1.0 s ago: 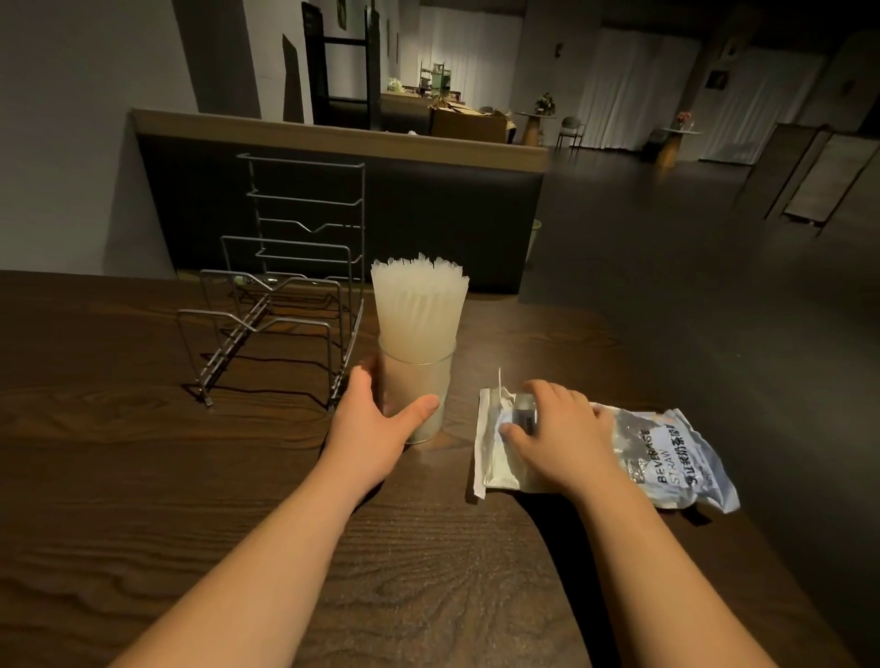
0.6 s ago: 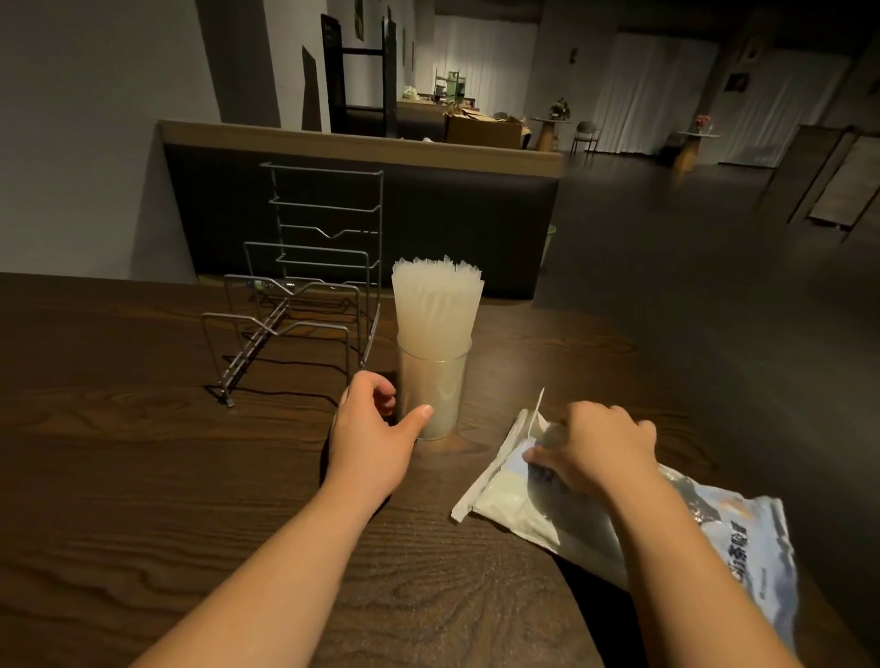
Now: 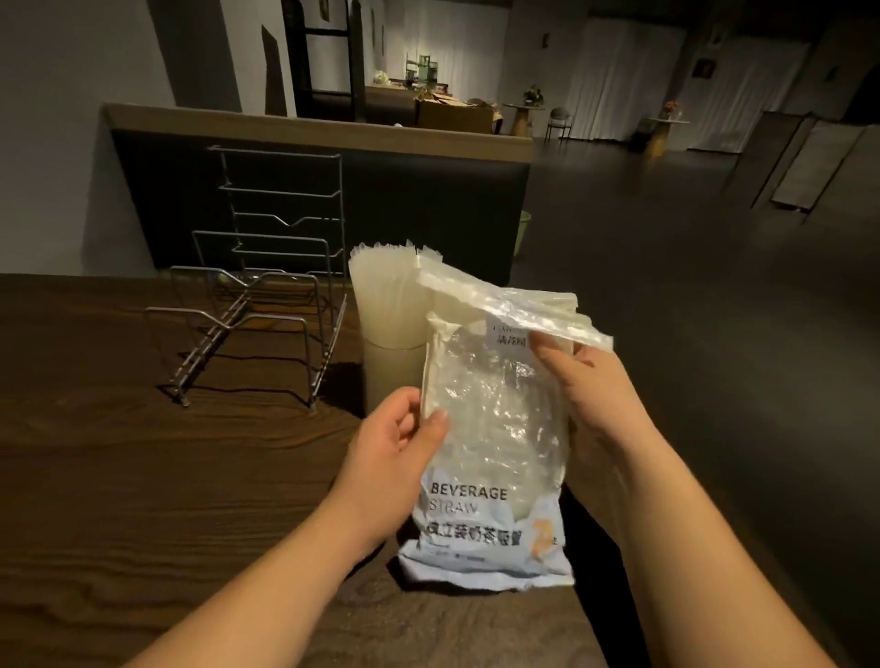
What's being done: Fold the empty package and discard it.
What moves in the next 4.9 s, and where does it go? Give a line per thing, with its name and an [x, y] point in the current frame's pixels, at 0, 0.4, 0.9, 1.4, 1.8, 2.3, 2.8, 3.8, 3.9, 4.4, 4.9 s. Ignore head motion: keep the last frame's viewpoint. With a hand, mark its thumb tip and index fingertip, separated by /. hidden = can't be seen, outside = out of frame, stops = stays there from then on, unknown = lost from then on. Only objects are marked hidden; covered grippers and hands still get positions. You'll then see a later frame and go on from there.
white and blue plastic straw package: [495, 434] [467, 422] [492, 463] [432, 444] [454, 427] [450, 405] [469, 406] [441, 403] [446, 405] outside outside
left hand: [450, 402]/[451, 412] [406, 380]/[407, 410] [426, 422]/[434, 393] [360, 416]/[397, 415] [438, 445]/[418, 400] [402, 397]/[421, 386] [409, 411]/[436, 371] [393, 425]/[401, 368] [398, 423]/[404, 370] [839, 551]/outside outside
right hand: [523, 333]/[511, 333] [505, 390]/[494, 406] [533, 431]/[514, 414] [482, 436]/[452, 408] [494, 420]/[477, 382] [496, 395]/[475, 367] [503, 402]/[480, 382] [504, 412]/[495, 369] [513, 408]/[493, 375] outside outside

